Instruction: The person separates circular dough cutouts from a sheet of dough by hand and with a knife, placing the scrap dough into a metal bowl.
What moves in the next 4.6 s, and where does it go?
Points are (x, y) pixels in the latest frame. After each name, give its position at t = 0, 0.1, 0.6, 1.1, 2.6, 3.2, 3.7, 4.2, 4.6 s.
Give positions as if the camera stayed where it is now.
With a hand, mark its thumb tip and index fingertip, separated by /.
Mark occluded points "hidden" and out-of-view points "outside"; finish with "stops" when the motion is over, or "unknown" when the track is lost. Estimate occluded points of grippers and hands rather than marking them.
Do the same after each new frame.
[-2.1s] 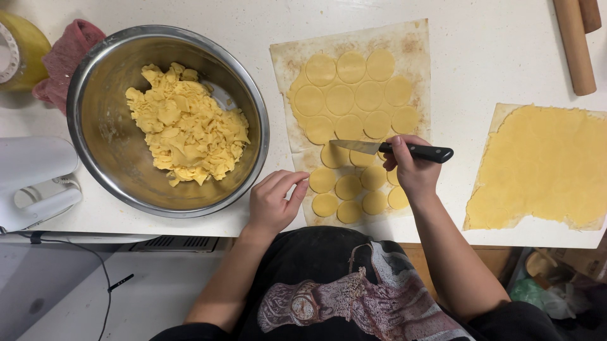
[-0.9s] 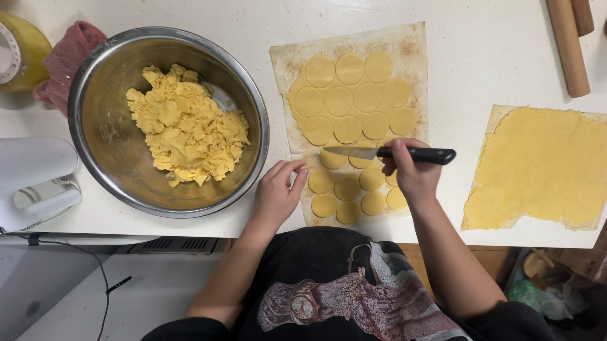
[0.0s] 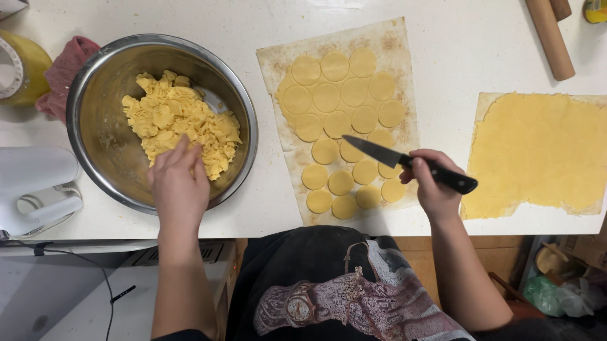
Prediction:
black-handled kitchen knife: (406, 161) (398, 164) (383, 167) (375, 165) (357, 174) (372, 180) (335, 179) (312, 179) (306, 180)
left hand: (200, 156)/(194, 141) (215, 157)/(213, 153) (213, 157)/(214, 152) (219, 154)/(217, 148) (214, 158)/(216, 145) (311, 182)/(311, 172) (290, 185)/(286, 173) (305, 166)/(302, 140) (292, 166)/(289, 140)
right hand: (420, 159)/(415, 155) (407, 163)/(406, 157) (385, 177)/(386, 165) (376, 177)/(377, 164) (368, 184)/(364, 172) (377, 251)/(376, 200) (339, 207)/(343, 187) (310, 204)/(319, 187) (300, 204)/(310, 190)

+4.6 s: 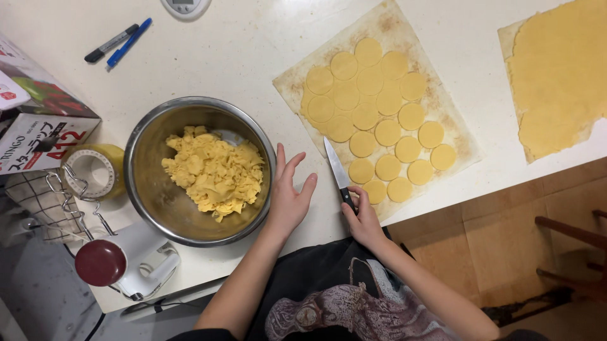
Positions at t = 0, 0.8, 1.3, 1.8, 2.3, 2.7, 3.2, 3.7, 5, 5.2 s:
black-handled kitchen knife: (341, 181) (336, 175) (329, 180) (342, 210) (359, 175) (354, 188) (374, 202) (378, 191) (404, 180) (401, 180)
small yellow dough scrap: hidden (322, 127) (313, 130) (300, 161) hidden hidden hidden hidden hidden hidden
left hand: (315, 176)/(305, 154) (326, 196)/(324, 180) (315, 184)/(307, 163) (307, 163)/(307, 147) (227, 168)/(212, 154) (324, 164)/(319, 147) (304, 149)/(311, 149) (198, 189)/(184, 172) (322, 158)/(305, 139) (327, 158)/(307, 140)
right hand: (343, 206)/(349, 189) (334, 197)/(341, 182) (330, 203)/(337, 185) (352, 238)/(353, 215) (363, 199)/(358, 193) (369, 204)/(356, 201) (389, 219)/(374, 216) (395, 206)/(379, 203) (421, 199)/(404, 195) (419, 199)/(402, 196)

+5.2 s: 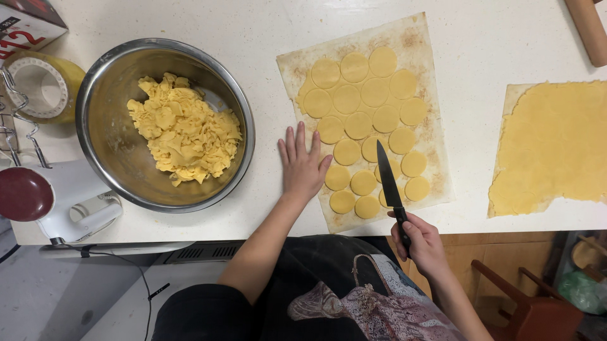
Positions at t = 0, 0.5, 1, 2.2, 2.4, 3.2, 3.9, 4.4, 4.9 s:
black-handled kitchen knife: (394, 199) (395, 203) (386, 219) (334, 160) (331, 161) (323, 156) (317, 153) (313, 142) (359, 154)
left hand: (330, 157)/(316, 132) (331, 156)/(312, 130) (331, 158)/(310, 127) (314, 160)/(305, 138) (310, 165)/(303, 142) (311, 160)/(308, 140) (308, 152)/(307, 132) (302, 148)/(303, 129) (305, 122)/(296, 102)
right hand: (405, 221)/(390, 214) (406, 227)/(391, 218) (392, 244)/(379, 233) (340, 173)/(334, 176) (337, 172)/(331, 175) (328, 164)/(322, 167) (322, 162)/(315, 169) (319, 151)/(309, 158) (363, 168)/(351, 170)

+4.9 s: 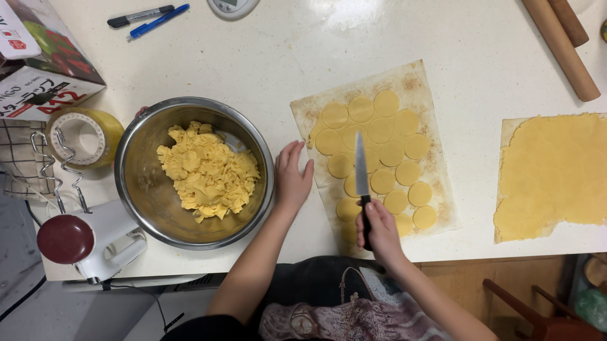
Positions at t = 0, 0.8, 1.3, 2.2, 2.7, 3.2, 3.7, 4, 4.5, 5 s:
black-handled kitchen knife: (363, 190) (341, 202) (347, 202) (349, 202) (351, 201) (352, 200) stops
left hand: (312, 162)/(302, 144) (315, 145)/(315, 133) (314, 143)/(311, 130) (315, 139)/(313, 128) (316, 136)/(314, 126) (317, 134)/(317, 115) (318, 133)/(318, 120) stops
right hand: (368, 205)/(357, 206) (350, 212)/(344, 220) (355, 211)/(348, 220) (358, 212)/(349, 218) (360, 211)/(350, 217) (361, 211)/(352, 217) (362, 209)/(352, 215) stops

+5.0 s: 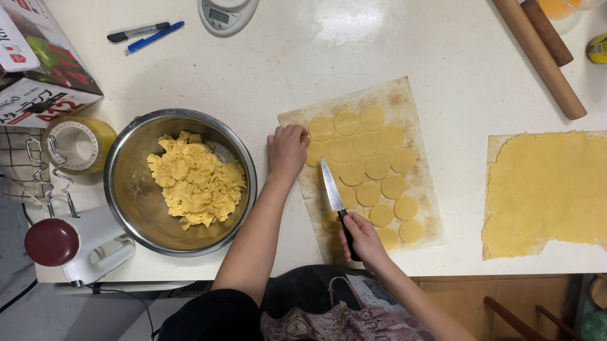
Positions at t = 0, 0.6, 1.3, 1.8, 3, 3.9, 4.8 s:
black-handled kitchen knife: (339, 207) (339, 207) (359, 202) (368, 217) (391, 208) (433, 241) (444, 222)
left hand: (308, 141)/(306, 135) (309, 140)/(308, 129) (242, 185)/(237, 171) (289, 167)/(290, 156) (264, 153)/(262, 148) (179, 217)/(181, 217) (280, 248)/(279, 232)
right hand: (347, 217)/(338, 222) (347, 217)/(338, 222) (366, 211)/(355, 214) (375, 230)/(363, 230) (400, 218)/(387, 220) (434, 255)/(427, 247) (436, 233)/(437, 242)

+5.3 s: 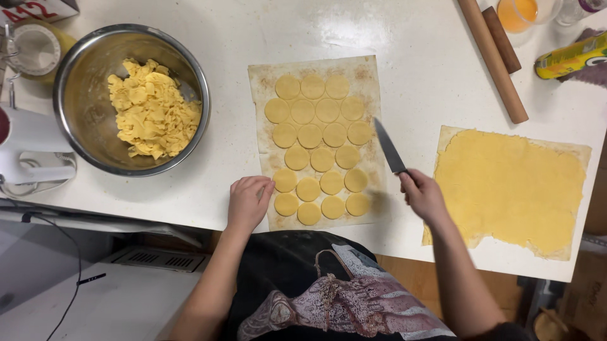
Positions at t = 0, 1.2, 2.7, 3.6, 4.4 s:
black-handled kitchen knife: (398, 169) (356, 196) (339, 200) (342, 203) (348, 200)
left hand: (273, 185)/(270, 184) (281, 175)/(281, 171) (283, 176)/(284, 173) (284, 174)/(286, 170) (171, 138)/(173, 137)
right hand: (403, 175)/(398, 177) (358, 199)/(353, 198) (339, 201)/(338, 203) (343, 205)/(341, 207) (348, 207)/(350, 202)

